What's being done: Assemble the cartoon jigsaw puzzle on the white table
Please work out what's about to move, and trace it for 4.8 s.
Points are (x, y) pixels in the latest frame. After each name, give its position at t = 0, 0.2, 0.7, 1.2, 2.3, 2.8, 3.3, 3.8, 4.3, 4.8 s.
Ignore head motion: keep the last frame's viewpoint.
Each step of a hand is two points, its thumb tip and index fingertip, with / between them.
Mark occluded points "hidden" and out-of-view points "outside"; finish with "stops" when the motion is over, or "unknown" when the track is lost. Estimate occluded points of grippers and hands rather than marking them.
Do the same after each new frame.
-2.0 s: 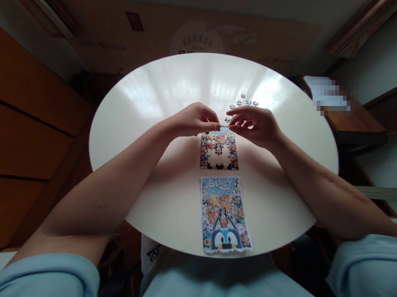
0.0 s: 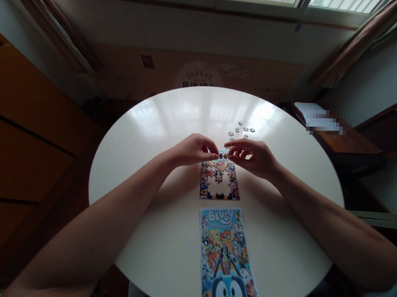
small jigsaw puzzle piece: (223, 156) (224, 156) (228, 152) (229, 153) (229, 156) (227, 162) (225, 167) (224, 162) (224, 157) (223, 158)
left hand: (218, 159)/(218, 158) (211, 157)/(211, 158) (203, 162)/(188, 160) (204, 164)/(186, 159) (215, 154)/(196, 155) (218, 158)/(198, 158) (223, 168)/(221, 172) (224, 165)/(221, 168) (224, 159)/(223, 161) (223, 165)/(220, 167)
right hand: (229, 160)/(224, 148) (231, 158)/(225, 147) (236, 153)/(229, 145) (238, 154)/(229, 150) (235, 156)/(228, 150) (233, 161)/(226, 150) (231, 167)/(223, 153) (230, 161)/(224, 151) (226, 164)/(228, 158) (230, 161)/(227, 162)

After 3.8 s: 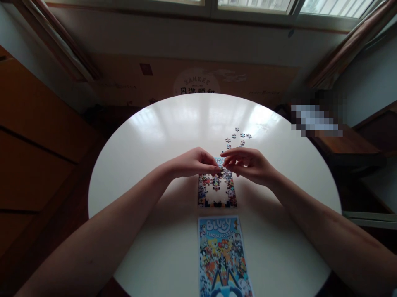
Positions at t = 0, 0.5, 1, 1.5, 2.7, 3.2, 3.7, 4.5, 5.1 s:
small jigsaw puzzle piece: (221, 171) (221, 165) (220, 166) (222, 165) (222, 167) (222, 171) (225, 167) (227, 165) (226, 159)
left hand: (221, 174)/(219, 176) (221, 168)/(220, 170) (220, 174)/(217, 175) (222, 171)/(218, 172) (220, 169)/(217, 169) (218, 174)/(217, 172) (215, 164)/(211, 166) (203, 143)/(197, 157) (189, 143)/(197, 140)
right hand: (227, 170)/(221, 160) (223, 172)/(225, 167) (226, 170)/(224, 171) (229, 167)/(224, 167) (228, 173)/(225, 172) (227, 176)/(226, 175) (230, 171)/(227, 171) (232, 167)/(229, 167) (232, 163)/(229, 160)

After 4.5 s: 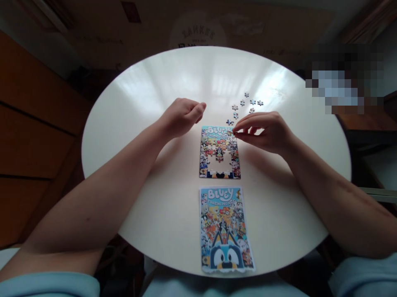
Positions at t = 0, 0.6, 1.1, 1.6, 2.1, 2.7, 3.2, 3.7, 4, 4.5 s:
small jigsaw puzzle piece: (231, 133) (230, 126) (231, 123) (231, 123) (232, 122) (234, 116) (241, 106) (239, 108) (238, 112) (232, 121)
left hand: (204, 107)/(195, 124) (187, 108)/(196, 104) (181, 105)/(189, 97) (178, 101)/(183, 90) (176, 95)/(173, 77) (171, 98)/(171, 82) (171, 100)/(171, 84) (172, 99)/(174, 85) (173, 99)/(177, 89) (184, 104)/(195, 103)
right hand: (236, 136)/(233, 135) (236, 131)/(233, 127) (237, 128)/(233, 123) (237, 127)/(234, 123) (238, 125)/(235, 122) (241, 120)/(236, 118) (246, 112)/(242, 105) (245, 115)/(241, 107) (243, 116)/(240, 109) (238, 126)/(234, 113)

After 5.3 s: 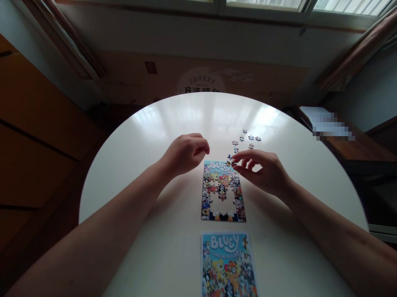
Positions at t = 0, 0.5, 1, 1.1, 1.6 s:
small jigsaw puzzle piece: (230, 163) (228, 169) (223, 176) (221, 178) (223, 170)
left hand: (200, 150)/(207, 157) (210, 160)/(218, 164) (210, 170)/(213, 172) (208, 171)/(211, 173) (224, 175)/(224, 169)
right hand: (236, 169)/(232, 162) (235, 173)/(229, 160) (227, 180)/(224, 178) (226, 181)/(224, 181) (227, 177)/(226, 173)

